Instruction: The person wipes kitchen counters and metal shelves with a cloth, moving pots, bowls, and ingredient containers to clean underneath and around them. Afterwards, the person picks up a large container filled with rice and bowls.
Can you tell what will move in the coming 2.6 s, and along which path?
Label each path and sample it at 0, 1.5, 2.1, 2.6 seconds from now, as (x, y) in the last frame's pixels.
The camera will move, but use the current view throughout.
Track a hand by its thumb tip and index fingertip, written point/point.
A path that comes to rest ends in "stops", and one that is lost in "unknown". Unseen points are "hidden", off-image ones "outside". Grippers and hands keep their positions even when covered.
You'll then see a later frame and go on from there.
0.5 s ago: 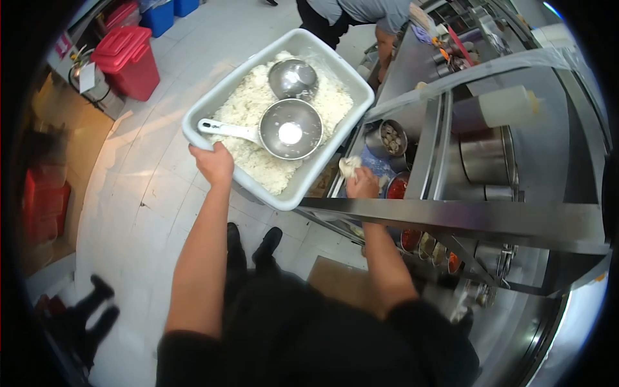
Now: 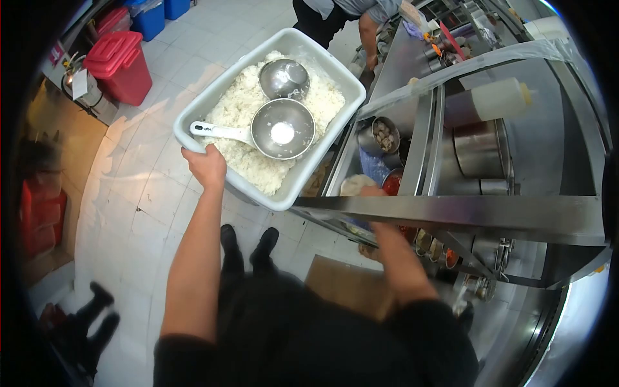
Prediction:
off-white cleaning cloth: (356, 186) (371, 246) (348, 228) (338, 213)
right hand: (353, 191)/(355, 180) (387, 232)/(390, 228) (373, 197)/(365, 194) (342, 193)/(339, 190)

